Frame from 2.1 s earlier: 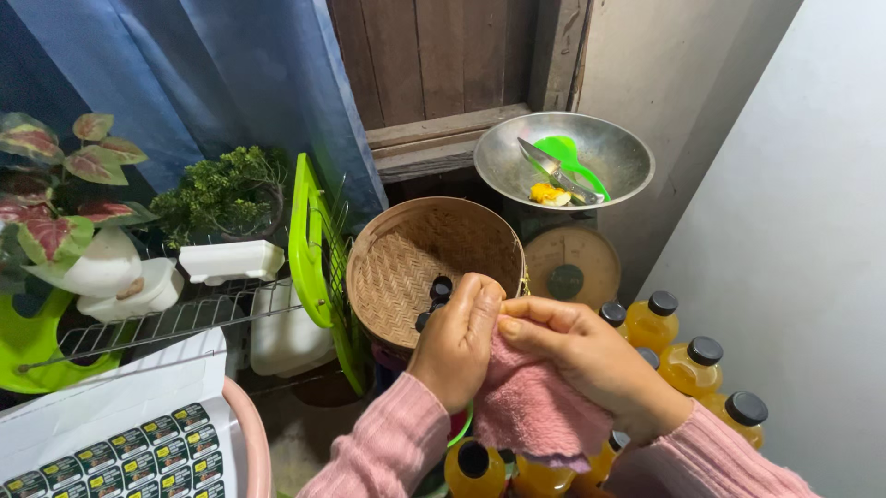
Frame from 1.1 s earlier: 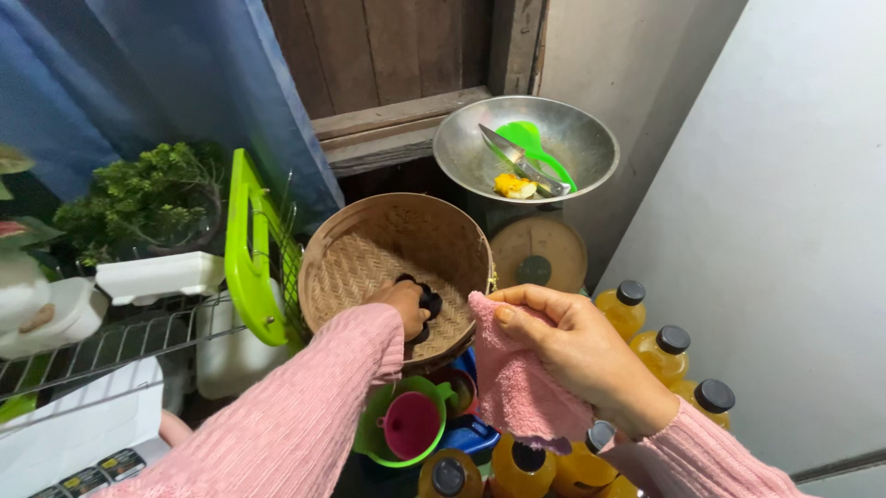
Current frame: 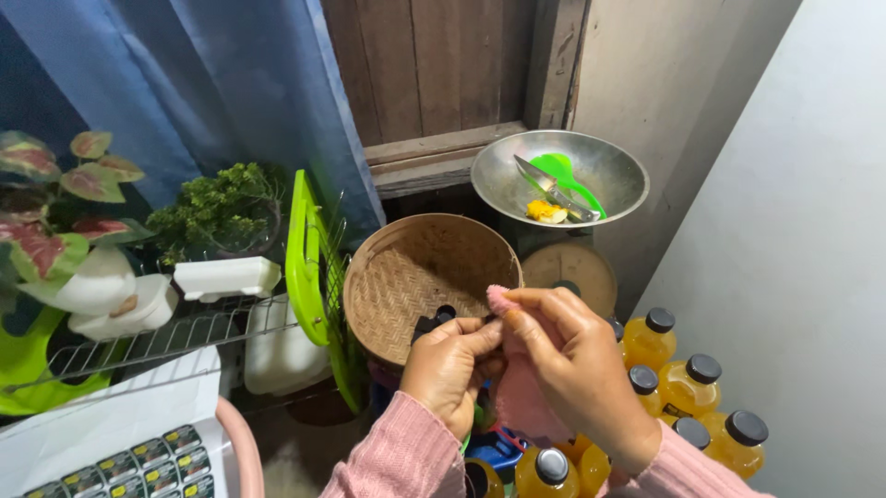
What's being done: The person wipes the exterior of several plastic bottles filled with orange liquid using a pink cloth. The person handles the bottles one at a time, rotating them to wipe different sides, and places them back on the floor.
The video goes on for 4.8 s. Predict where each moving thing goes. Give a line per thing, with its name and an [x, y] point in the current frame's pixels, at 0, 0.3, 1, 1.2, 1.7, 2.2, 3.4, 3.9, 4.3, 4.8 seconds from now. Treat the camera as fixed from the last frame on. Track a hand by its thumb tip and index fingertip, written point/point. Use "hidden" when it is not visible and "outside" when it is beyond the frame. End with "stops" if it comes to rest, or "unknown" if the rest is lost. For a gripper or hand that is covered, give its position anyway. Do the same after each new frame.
pink cloth: [523, 387] [517, 394] [554, 416] [532, 438] [545, 417] [543, 419] [524, 415] [540, 419] [555, 415] [516, 416]
left hand: [496, 323]/[496, 323] [490, 324]/[488, 329] [525, 347]/[496, 313] [485, 315]/[475, 338] [502, 309]/[511, 305] [502, 292]/[507, 307] [507, 294]/[498, 315] [501, 295]/[509, 301] [511, 293]/[515, 298] [507, 288]/[498, 314]
right hand: [515, 318]/[507, 302] [507, 318]/[494, 305] [527, 331]/[500, 334] [507, 347]/[485, 349] [529, 325]/[493, 326] [524, 324]/[490, 317] [519, 355]/[502, 341] [526, 326]/[494, 318] [534, 319]/[498, 315] [525, 360]/[500, 335]

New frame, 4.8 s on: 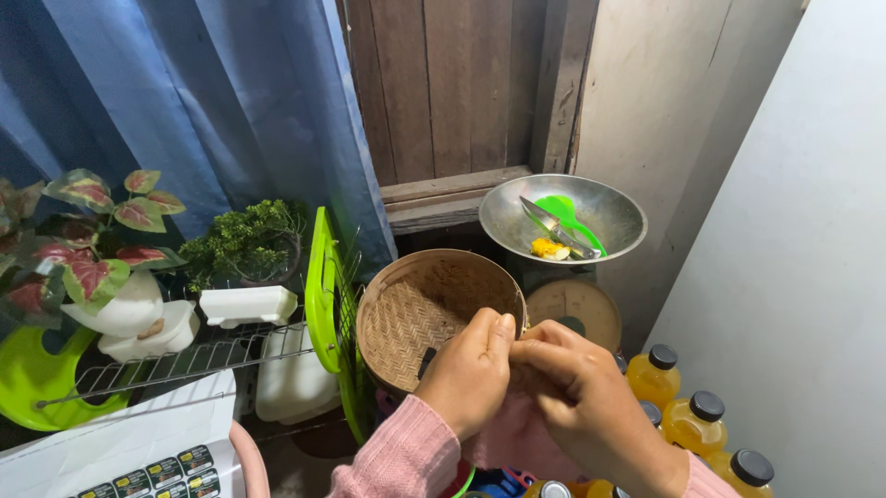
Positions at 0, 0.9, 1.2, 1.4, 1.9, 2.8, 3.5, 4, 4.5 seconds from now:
pink cloth: [518, 436] [565, 417] [532, 426] [531, 408] [517, 380] [510, 424] [495, 430] [499, 427] [499, 414]
black bottle cap: hidden [512, 308] hidden hidden hidden [500, 357] [489, 364] [487, 361] [453, 341]
left hand: [510, 313]/[502, 339] [519, 312]/[525, 306] [508, 310]/[515, 313] [505, 312]/[511, 309] [485, 337]/[494, 331] [490, 351]/[496, 353] [478, 360]/[483, 363] [476, 358]/[482, 362] [455, 344]/[455, 346]
right hand: [527, 382]/[504, 357] [551, 330]/[510, 329] [536, 373]/[502, 336] [542, 364]/[511, 334] [521, 374]/[493, 327] [517, 356]/[505, 333] [505, 366]/[495, 345] [504, 359]/[493, 344] [513, 360]/[500, 341]

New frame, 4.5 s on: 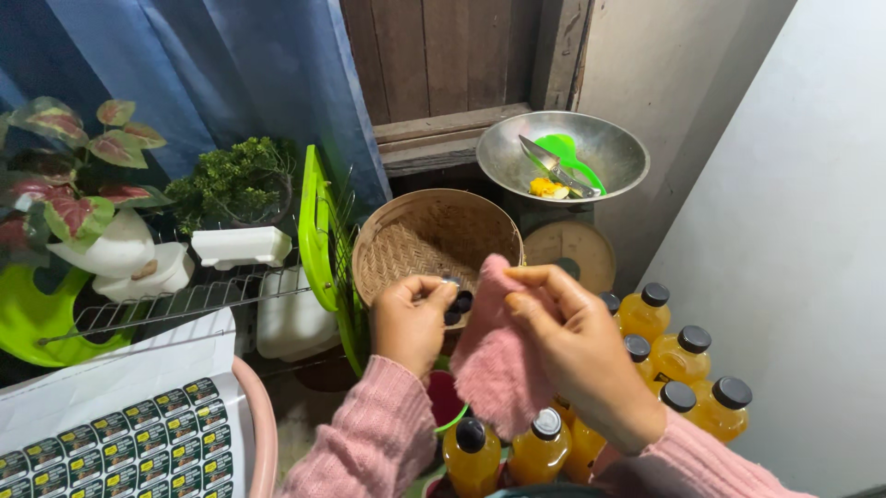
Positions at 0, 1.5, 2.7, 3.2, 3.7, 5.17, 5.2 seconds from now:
pink cloth: [498, 353] [531, 323] [525, 397] [532, 394] [524, 395] [521, 378] [520, 388]
black bottle cap: hidden [459, 290] [485, 302] [479, 326] [481, 325] [464, 319] [462, 322]
left hand: [454, 288]/[453, 290] [471, 292]/[457, 279] [491, 306]/[494, 295] [488, 297]/[492, 300] [488, 301]/[492, 300] [453, 292]/[464, 294] [455, 291]/[467, 293]
right hand: [514, 300]/[501, 283] [553, 272]/[538, 261] [507, 332]/[483, 325] [504, 342]/[485, 329] [506, 337]/[487, 322] [504, 322]/[489, 298] [493, 334]/[481, 307]

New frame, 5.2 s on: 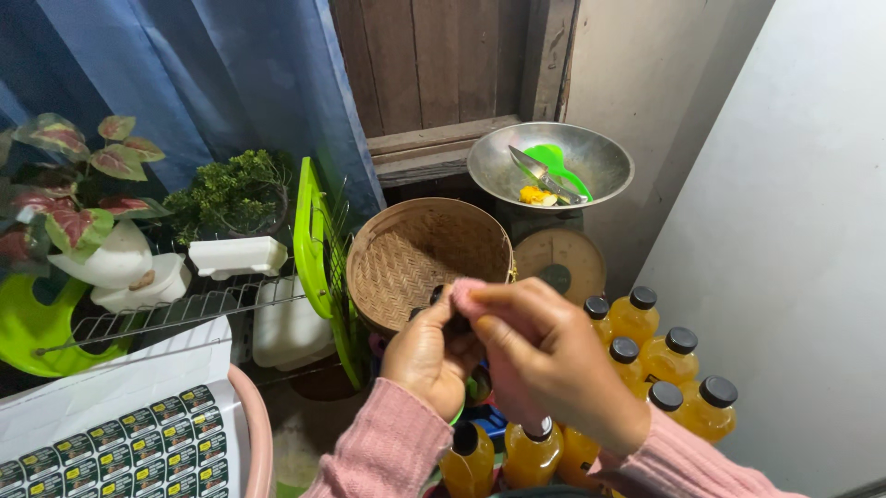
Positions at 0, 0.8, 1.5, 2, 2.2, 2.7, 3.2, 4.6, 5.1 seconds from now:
pink cloth: [509, 376] [497, 378] [510, 371] [512, 370] [527, 364] [551, 406] [502, 261] [431, 278] hidden
black bottle cap: [455, 318] [460, 316] [484, 318] [480, 322] [486, 332] [489, 348] [424, 278] hidden hidden
left hand: [449, 288]/[461, 290] [460, 311]/[462, 311] [478, 305]/[481, 319] [474, 302]/[480, 315] [483, 313]/[488, 327] [497, 325]/[479, 318] [440, 288]/[427, 269] [276, 281]/[240, 223] [241, 255]/[217, 210]
right hand: [483, 326]/[471, 301] [480, 316]/[473, 299] [502, 304]/[487, 295] [503, 306]/[487, 297] [510, 299]/[492, 290] [507, 357]/[488, 341] [495, 228]/[491, 194] [280, 273]/[276, 228] [244, 260]/[234, 215]

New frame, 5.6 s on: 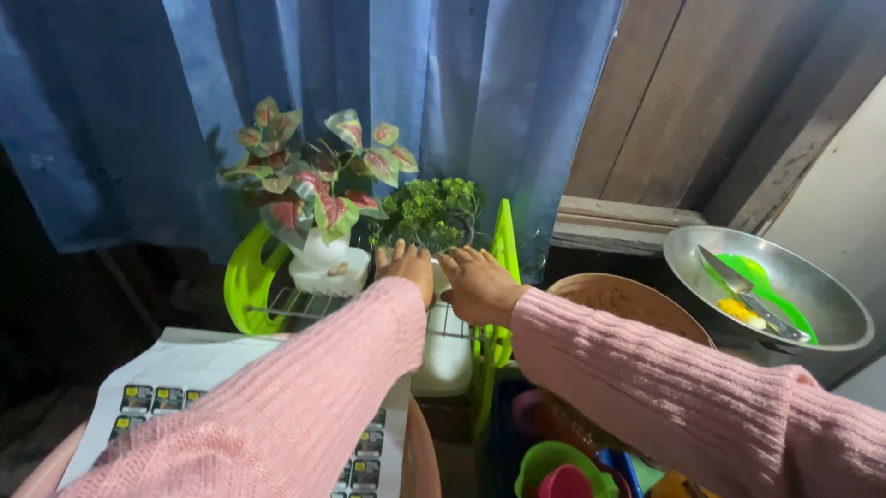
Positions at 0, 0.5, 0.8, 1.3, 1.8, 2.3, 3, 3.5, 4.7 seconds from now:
artificial bonsai in white rectangular pot: [429, 224] [430, 225] [433, 224] [441, 216] [448, 221] [451, 225] [446, 225] [445, 227] [441, 234]
left hand: [424, 282]/[423, 254] [427, 276]/[428, 263] [425, 276]/[430, 268] [427, 277]/[432, 273] [434, 280]/[437, 283] [448, 284]/[443, 292] [443, 296]/[452, 293] [457, 297]/[454, 296] [632, 374]/[610, 306]
right hand: [444, 298]/[441, 254] [443, 298]/[440, 260] [455, 298]/[442, 269] [457, 292]/[450, 279] [466, 291]/[464, 292] [472, 305]/[469, 300] [468, 307]/[466, 304] [468, 308]/[468, 306] [637, 394]/[640, 344]

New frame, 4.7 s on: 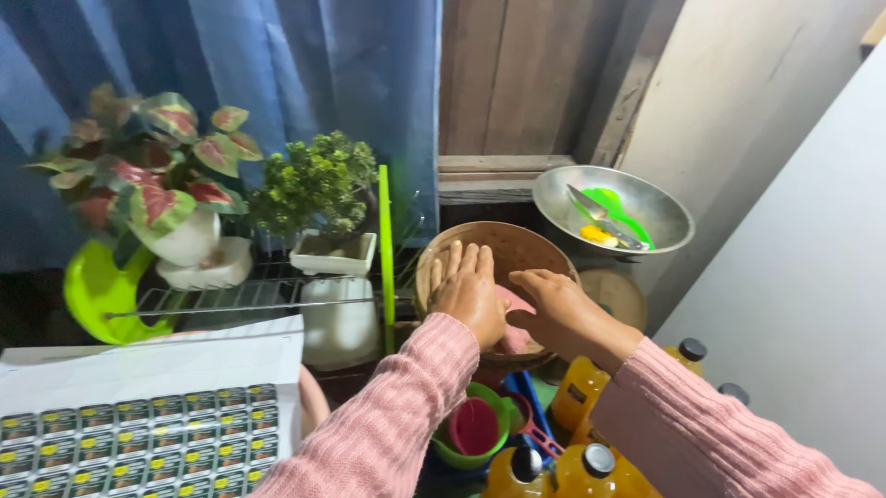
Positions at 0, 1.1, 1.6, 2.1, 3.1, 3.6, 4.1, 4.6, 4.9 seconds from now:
steel knife: [604, 219] [590, 219] [592, 216] [544, 166] [387, 183] [387, 188] [397, 191] [443, 201] [502, 216]
green plastic rice spoon: [616, 212] [607, 210] [606, 212] [555, 190] [404, 234] [390, 210] [396, 229] [404, 252] [404, 252]
left hand: [506, 300]/[481, 244] [560, 283]/[530, 227] [561, 289]/[532, 239] [560, 206]/[557, 224] [396, 212]/[398, 230] [397, 218]/[395, 234] [406, 219]/[404, 233] [448, 230]/[447, 240] [501, 246]/[512, 245]
right hand: [515, 318]/[514, 274] [604, 254]/[608, 223] [608, 240]/[605, 224] [560, 214]/[547, 191] [412, 245]/[406, 248] [387, 246]/[391, 257] [393, 254]/[387, 266] [456, 256]/[436, 256] [503, 268]/[487, 258]

